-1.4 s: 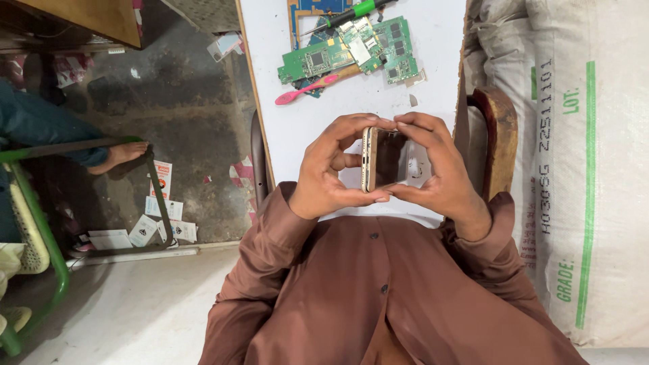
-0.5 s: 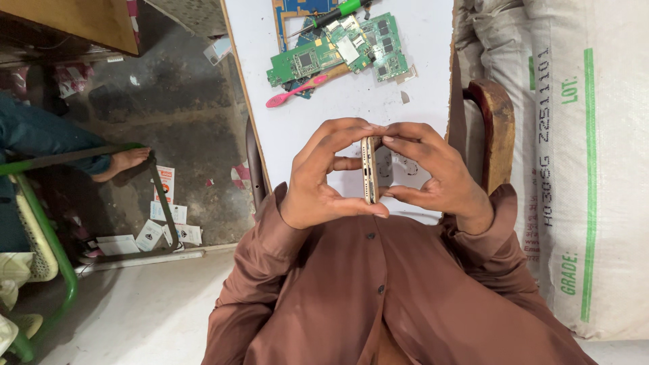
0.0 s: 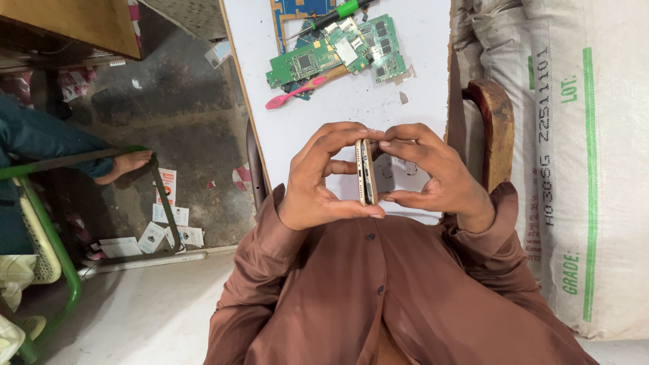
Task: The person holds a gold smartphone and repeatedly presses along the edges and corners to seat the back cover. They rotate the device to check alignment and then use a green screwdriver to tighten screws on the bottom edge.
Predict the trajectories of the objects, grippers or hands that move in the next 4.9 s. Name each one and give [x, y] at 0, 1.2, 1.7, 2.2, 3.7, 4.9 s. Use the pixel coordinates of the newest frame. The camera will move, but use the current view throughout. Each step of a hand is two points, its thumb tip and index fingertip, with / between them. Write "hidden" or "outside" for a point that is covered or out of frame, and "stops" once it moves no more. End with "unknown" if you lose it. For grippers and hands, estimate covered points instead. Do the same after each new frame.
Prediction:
gold smartphone: [367, 171] [373, 161] [372, 160] [373, 162] [375, 154] [377, 172]
left hand: [384, 215]/[367, 128] [373, 207]/[358, 120] [374, 208]/[362, 120] [374, 207]/[361, 123] [335, 142]/[345, 118] [341, 180]/[355, 161]
right hand: [386, 202]/[383, 145] [382, 193]/[381, 141] [380, 195]/[377, 141] [379, 196]/[376, 143] [419, 163]/[435, 102] [428, 184]/[423, 160]

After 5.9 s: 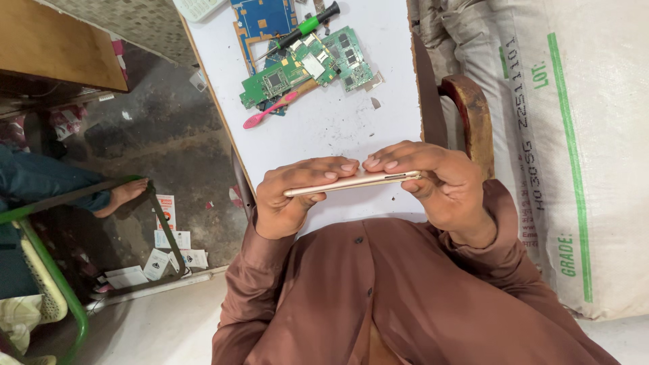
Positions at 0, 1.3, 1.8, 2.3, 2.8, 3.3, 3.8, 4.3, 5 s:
gold smartphone: [353, 182] [349, 141] [361, 145] [369, 156] [374, 173] [374, 176] [370, 175] [372, 176] [367, 183]
left hand: [322, 196]/[335, 178] [322, 144]/[334, 133] [338, 154]/[347, 136] [335, 166]/[351, 150] [336, 186]/[350, 162] [335, 190]/[351, 166] [360, 191]/[358, 163] [354, 176]/[360, 159] [357, 183]/[358, 160]
right hand: [407, 184]/[390, 168] [388, 136]/[377, 122] [399, 143]/[385, 128] [397, 162]/[390, 133] [415, 179]/[401, 161] [412, 181]/[402, 164] [377, 183]/[373, 158] [377, 188]/[376, 157] [375, 200]/[372, 172]

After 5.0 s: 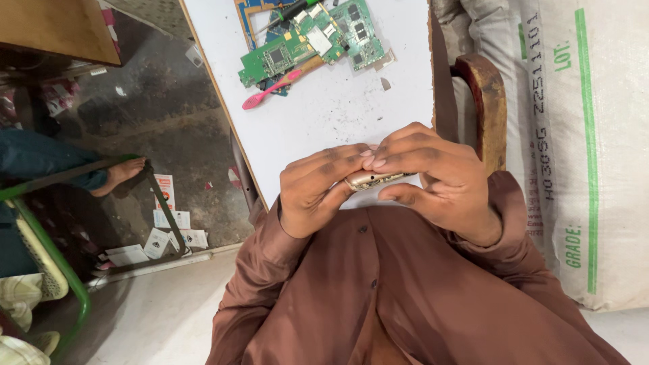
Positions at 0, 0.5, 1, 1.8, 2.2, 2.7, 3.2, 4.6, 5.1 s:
gold smartphone: [373, 177] [362, 181] [368, 184] [368, 188] [368, 182] [370, 187] [371, 174] [367, 175] [357, 138]
left hand: [362, 176]/[364, 152] [354, 176]/[367, 157] [366, 181]/[370, 164] [367, 181]/[374, 170] [361, 177]/[370, 163] [363, 182]/[374, 166] [365, 176]/[360, 159] [351, 163]/[357, 150] [336, 133]/[355, 88]
right hand: [381, 197]/[379, 167] [371, 190]/[374, 174] [362, 204]/[362, 169] [363, 205]/[369, 182] [367, 198]/[369, 169] [366, 195]/[374, 180] [381, 187]/[386, 139] [383, 157]/[378, 144] [378, 98]/[376, 91]

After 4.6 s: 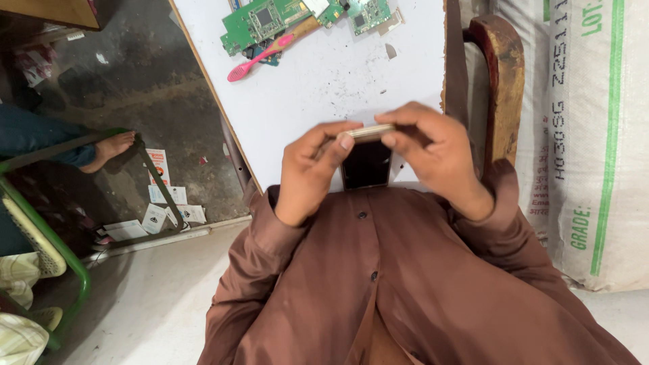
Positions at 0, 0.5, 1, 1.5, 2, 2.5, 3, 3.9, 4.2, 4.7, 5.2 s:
gold smartphone: [367, 156] [357, 115] [353, 119] [352, 122] [322, 123] [326, 130] [335, 132] [329, 129] [325, 129] [321, 145] [346, 146]
left hand: [349, 142]/[356, 127] [333, 111]/[355, 56] [310, 86]/[346, 46] [301, 88]/[348, 46] [320, 135]/[342, 101] [344, 148]/[347, 126] [349, 149]/[352, 133] [347, 143]/[315, 88] [349, 149]/[317, 101] [334, 166]/[312, 90] [360, 184]/[332, 96]
right hand: [385, 136]/[380, 121] [382, 69]/[380, 60] [363, 71]/[369, 58] [370, 81]/[366, 53] [368, 170]/[374, 124] [358, 164]/[377, 139] [355, 164]/[373, 141] [350, 163]/[361, 141] [347, 174]/[354, 150] [345, 189]/[349, 160] [364, 176]/[364, 132]

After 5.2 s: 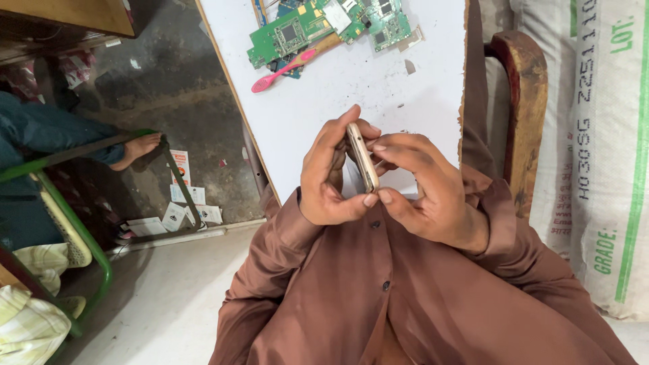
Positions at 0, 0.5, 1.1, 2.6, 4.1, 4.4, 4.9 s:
gold smartphone: [362, 159] [379, 176] [381, 176] [349, 154] [351, 139] [342, 140] [336, 145]
left hand: [374, 197]/[351, 110] [390, 201]/[363, 128] [392, 201]/[363, 126] [355, 180]/[318, 105] [371, 171]/[324, 92] [360, 166]/[314, 92] [342, 153]/[295, 94]
right hand: [379, 189]/[381, 146] [393, 200]/[391, 165] [398, 190]/[396, 168] [388, 180]/[387, 149] [369, 187]/[361, 139] [368, 184]/[355, 139] [380, 179]/[363, 150]

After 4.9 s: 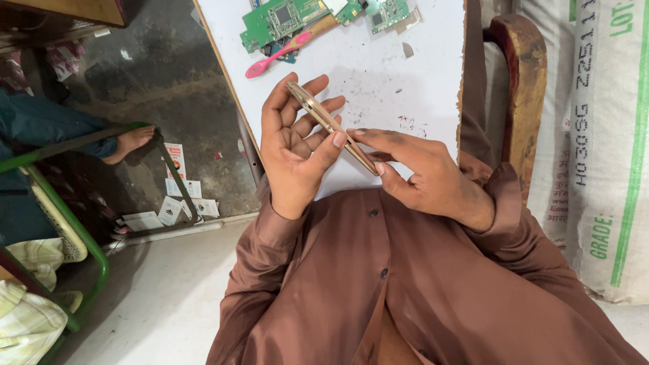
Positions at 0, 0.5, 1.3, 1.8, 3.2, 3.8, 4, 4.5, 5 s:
gold smartphone: [333, 128] [338, 122] [350, 132] [376, 143] [365, 134] [344, 118] stops
left hand: [339, 136]/[290, 76] [363, 147]/[302, 79] [378, 163]/[322, 91] [383, 156]/[350, 102] [384, 165]/[334, 86] [354, 137]/[302, 69] [360, 141]/[307, 75] [366, 142]/[306, 70] [368, 147]/[311, 73]
right hand: [378, 162]/[360, 133] [376, 157]/[367, 127] [393, 156]/[387, 121] [403, 153]/[397, 128] [401, 163]/[405, 122] [382, 159]/[375, 127] [383, 156]/[373, 123] [390, 148]/[377, 119] [383, 152]/[375, 125]

